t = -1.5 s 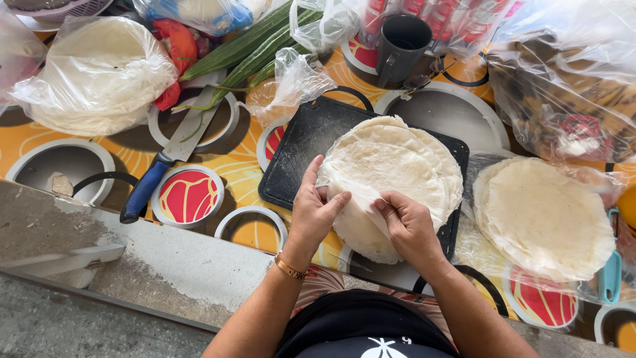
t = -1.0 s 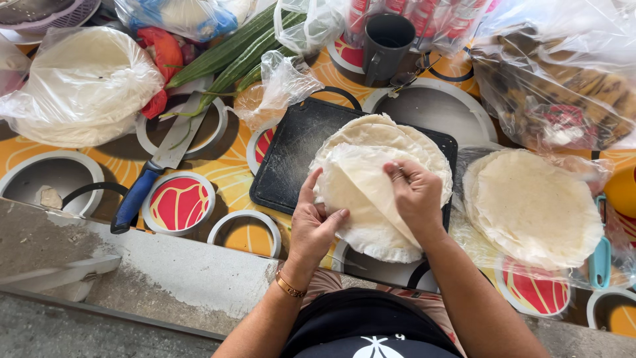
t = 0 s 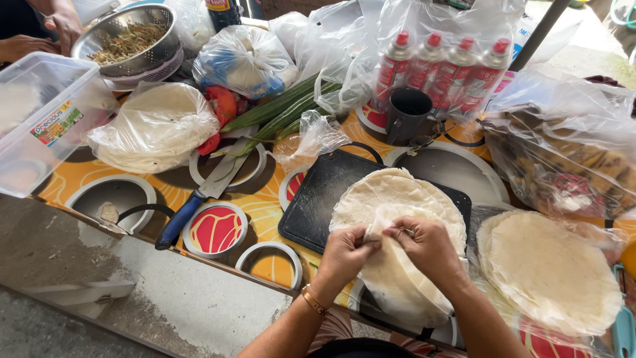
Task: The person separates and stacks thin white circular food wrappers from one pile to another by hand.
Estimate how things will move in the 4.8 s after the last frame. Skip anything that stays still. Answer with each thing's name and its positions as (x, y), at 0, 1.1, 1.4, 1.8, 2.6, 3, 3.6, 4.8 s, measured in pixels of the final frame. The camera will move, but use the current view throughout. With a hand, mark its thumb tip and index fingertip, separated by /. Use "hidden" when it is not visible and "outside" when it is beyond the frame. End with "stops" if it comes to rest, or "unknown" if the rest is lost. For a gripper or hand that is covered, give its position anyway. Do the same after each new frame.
thin white round wrapper: (402, 266) (406, 262) (413, 242) (417, 229) (411, 234) (419, 252) (415, 254) (521, 220)
thin white round wrapper: hidden hidden hidden (380, 242) (383, 247) (394, 259) (394, 259) (389, 217)
left hand: (379, 243)/(381, 241) (383, 234)/(378, 236) (368, 228)/(367, 230) (355, 219)/(355, 221) (384, 207)/(383, 207) (389, 210)/(381, 215) (381, 206)/(377, 216) (445, 226)/(427, 152)
right hand: (387, 229)/(388, 223) (406, 212)/(407, 208) (434, 195)/(436, 195) (471, 181)/(469, 186) (418, 216)/(431, 183) (405, 214)/(415, 197) (405, 206)/(417, 199) (564, 205)/(565, 200)

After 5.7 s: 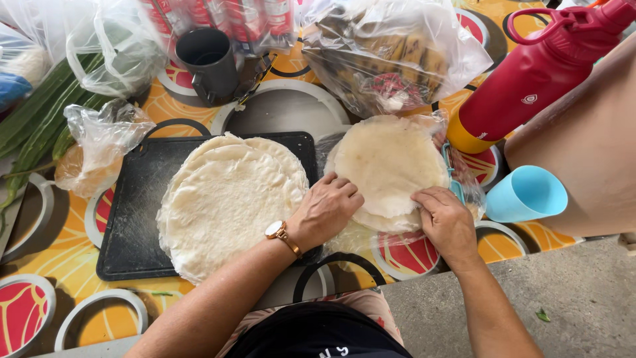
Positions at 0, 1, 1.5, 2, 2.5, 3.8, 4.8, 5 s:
thin white round wrapper: hidden (246, 224) (251, 190) (242, 175) (241, 169) (207, 165) (221, 160) (215, 206)
thin white round wrapper: (231, 211) (244, 224) (249, 190) (240, 175) (239, 169) (205, 165) (218, 161) (213, 206)
left hand: (349, 205)/(353, 203) (208, 190)/(195, 181) (208, 176)/(203, 169) (176, 167)/(183, 156) (186, 178)/(175, 148) (256, 188)/(235, 175) (166, 144)/(176, 143) (122, 193)/(131, 192)
right hand: (423, 207)/(417, 197) (258, 187)/(263, 168) (283, 137)/(285, 135) (289, 159)/(294, 132) (295, 164)/(292, 134) (262, 185)/(257, 146) (282, 136)/(276, 128) (265, 156)/(273, 138)

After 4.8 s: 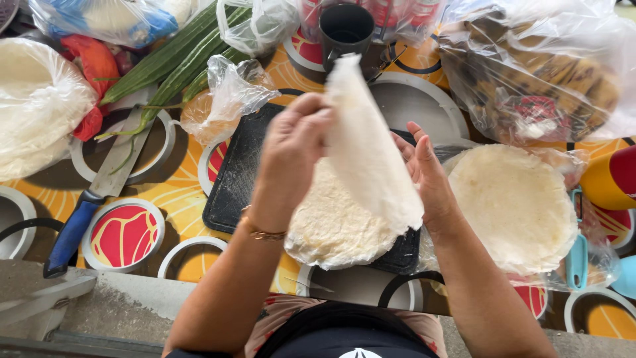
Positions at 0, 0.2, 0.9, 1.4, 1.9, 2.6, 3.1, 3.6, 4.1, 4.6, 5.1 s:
thin white round wrapper: (370, 149) (330, 186) (315, 193) (313, 198) (314, 199) (317, 195) (313, 196) (313, 199) (305, 201) stops
thin white round wrapper: (370, 149) (330, 186) (315, 193) (313, 198) (314, 199) (316, 198) (311, 199) (312, 204) (304, 206) stops
left hand: (324, 119)/(334, 120) (261, 151)/(268, 152) (259, 224)/(253, 191) (270, 246)/(256, 205) (264, 241)/(257, 209) (294, 249)/(271, 209) (296, 252)/(273, 215) (288, 253)/(250, 212) (290, 249)/(242, 199) (292, 255)/(249, 200) (289, 249)/(253, 193)
right hand: (425, 138)/(408, 124) (392, 152)/(397, 133) (377, 197)/(377, 155) (375, 200)/(375, 160) (376, 194)/(383, 155) (300, 255)/(302, 244) (306, 250)/(306, 243) (312, 230)/(314, 228) (313, 219)/(313, 214) (293, 237)/(294, 228) (296, 233)/(288, 225)

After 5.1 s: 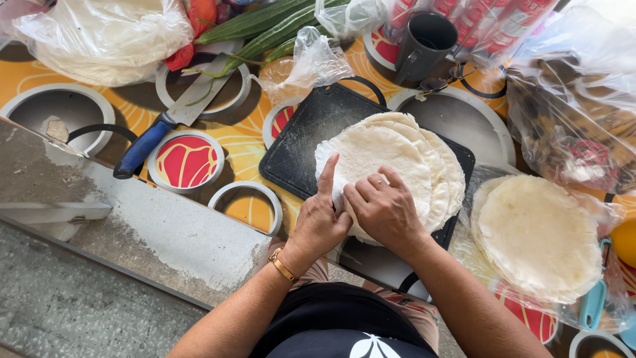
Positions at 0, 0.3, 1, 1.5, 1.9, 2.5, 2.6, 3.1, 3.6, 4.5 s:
thin white round wrapper: (374, 169) (376, 182) (383, 185) (383, 181) (386, 186) (382, 191) (382, 191) (383, 195) (382, 197) (381, 207)
thin white round wrapper: (372, 173) (372, 185) (371, 191) (377, 186) (379, 192) (375, 198) (376, 198) (373, 203) (374, 205) (365, 213)
left hand: (342, 212)/(327, 151) (338, 209)/(313, 154) (343, 206)/(315, 155) (343, 203)/(319, 152) (344, 193)/(335, 165) (352, 204)/(337, 212) (352, 204)/(331, 216) (348, 192)/(342, 192) (353, 201)/(341, 203) (355, 184)/(356, 185)
right hand: (355, 197)/(351, 188) (352, 187)/(354, 184) (355, 183)/(358, 182) (348, 193)/(351, 188) (355, 187)/(358, 184) (352, 195)/(354, 185) (357, 191)/(361, 188) (358, 185)/(361, 181) (360, 190)/(362, 185) (382, 180)/(380, 179)

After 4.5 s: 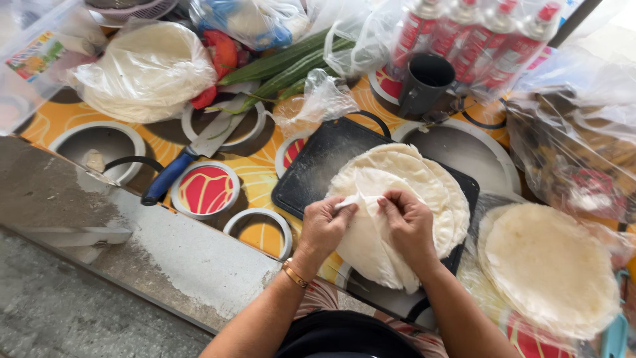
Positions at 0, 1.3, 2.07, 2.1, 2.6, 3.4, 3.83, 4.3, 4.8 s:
thin white round wrapper: (383, 227) (389, 237) (396, 234) (399, 235) (451, 203) (554, 242) (572, 256) (566, 254) hidden
thin white round wrapper: (368, 233) (373, 239) (382, 239) (382, 240) (380, 208) (382, 204) (389, 206) (548, 106) (590, 248)
left hand: (358, 205)/(359, 206) (364, 211)/(365, 216) (373, 191)/(363, 206) (372, 191)/(362, 207) (343, 180)/(345, 194) (345, 176)/(346, 186) (356, 175)/(357, 184) (568, 152)/(559, 154) (590, 289)/(594, 284)
right hand: (383, 202)/(381, 201) (379, 199)/(382, 187) (394, 190)/(395, 203) (399, 188)/(399, 201) (498, 171)/(489, 182) (629, 226)/(622, 227) (628, 268)/(631, 264) (610, 284)/outside (626, 302)/outside

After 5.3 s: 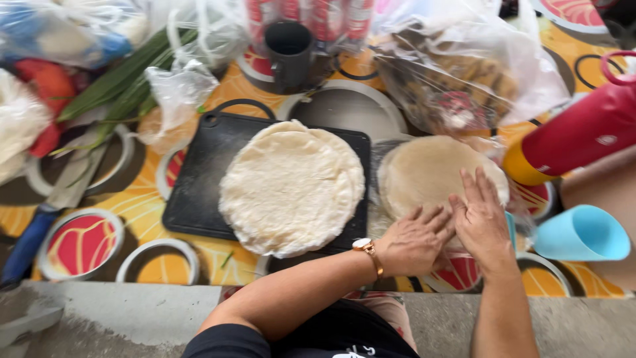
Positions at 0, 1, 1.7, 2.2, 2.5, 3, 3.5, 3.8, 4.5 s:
thin white round wrapper: (288, 192) (292, 170) (309, 159) (310, 160) (308, 160) (313, 153) (319, 157) (315, 157) (321, 151)
left hand: (447, 267)/(451, 220) (247, 136)/(246, 130) (248, 154)/(258, 143) (253, 159)/(258, 138) (256, 174)/(254, 130) (276, 174)/(268, 123) (276, 173)/(266, 122) (275, 167)/(267, 125) (280, 168)/(270, 127)
right hand: (452, 199)/(467, 172) (342, 140)/(343, 139) (359, 132)/(361, 129) (360, 133)/(361, 131) (357, 133)/(363, 125) (279, 177)/(285, 166) (308, 157)/(307, 158) (291, 172)/(292, 171) (320, 149)/(320, 153)

